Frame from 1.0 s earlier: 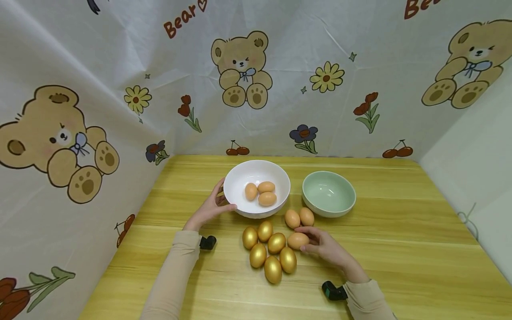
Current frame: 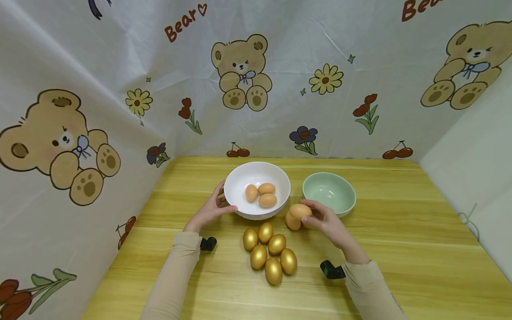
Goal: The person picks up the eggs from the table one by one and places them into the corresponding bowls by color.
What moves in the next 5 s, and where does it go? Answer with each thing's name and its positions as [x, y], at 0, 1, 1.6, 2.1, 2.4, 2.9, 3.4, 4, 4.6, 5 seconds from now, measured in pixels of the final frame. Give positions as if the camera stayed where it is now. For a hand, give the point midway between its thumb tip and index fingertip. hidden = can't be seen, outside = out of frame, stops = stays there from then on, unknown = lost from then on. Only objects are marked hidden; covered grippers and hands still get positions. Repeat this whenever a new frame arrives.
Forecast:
brown egg: [300, 212] [270, 191] [258, 191] [249, 199] [248, 204] [248, 207] [250, 203] stops
right hand: [305, 211] [274, 189] [261, 190] [252, 198] [250, 204] [250, 207] [248, 196] [254, 191] [271, 193] [292, 196]

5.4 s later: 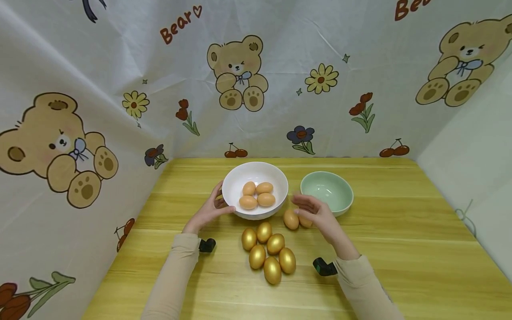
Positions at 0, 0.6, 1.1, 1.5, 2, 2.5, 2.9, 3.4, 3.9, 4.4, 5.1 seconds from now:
brown egg: [306, 220] [306, 220] [305, 217] [305, 218] [305, 220] [304, 224] [303, 227] [303, 227] [303, 227] [301, 217] [286, 193]
right hand: [298, 204] [304, 215] [304, 217] [304, 219] [304, 221] [304, 224] [304, 227] [304, 226] [304, 226] [302, 215] [287, 192]

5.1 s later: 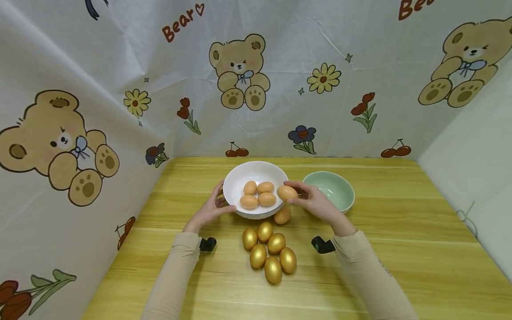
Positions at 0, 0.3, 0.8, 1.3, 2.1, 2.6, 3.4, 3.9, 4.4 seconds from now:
brown egg: [287, 193] [279, 189] [265, 193] [262, 200] [262, 207] stops
right hand: [289, 192] [281, 187] [267, 192] [263, 200] [263, 209] [263, 209] [262, 199] [267, 196] [286, 197]

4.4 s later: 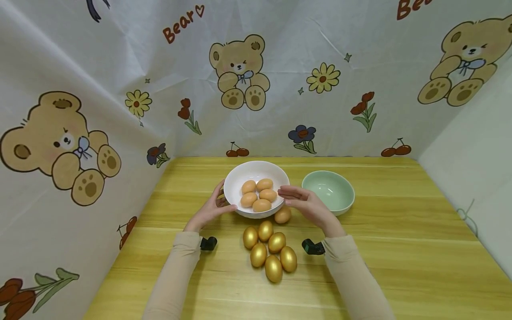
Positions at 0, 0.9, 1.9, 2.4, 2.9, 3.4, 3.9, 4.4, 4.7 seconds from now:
right hand: [286, 196] [293, 208] [290, 211] stops

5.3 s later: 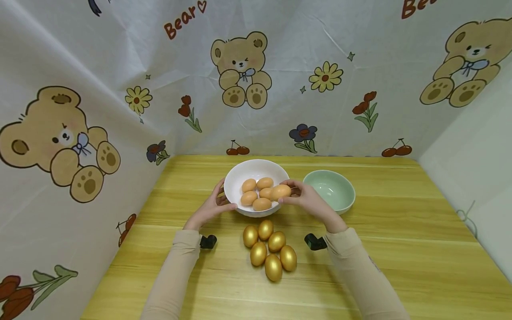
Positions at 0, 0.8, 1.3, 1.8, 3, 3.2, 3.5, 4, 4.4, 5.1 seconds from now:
brown egg: [281, 193] [267, 181] [262, 181] [259, 183] stops
right hand: [283, 192] [270, 179] [264, 179] [262, 183] [261, 186] [260, 185] [261, 185] [261, 183] [264, 177] [270, 175]

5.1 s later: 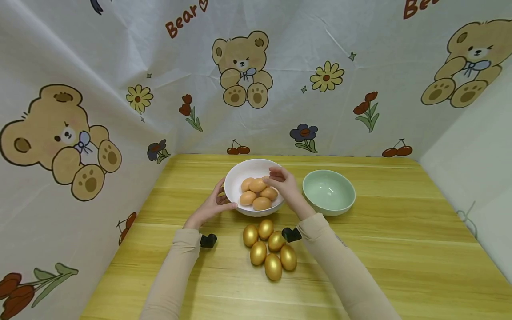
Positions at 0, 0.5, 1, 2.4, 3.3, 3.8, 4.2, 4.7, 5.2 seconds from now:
left hand: [233, 190] [233, 190] [233, 190] [226, 216] [248, 230] [252, 230] stops
right hand: [270, 175] [281, 185] [302, 198] [349, 195] stops

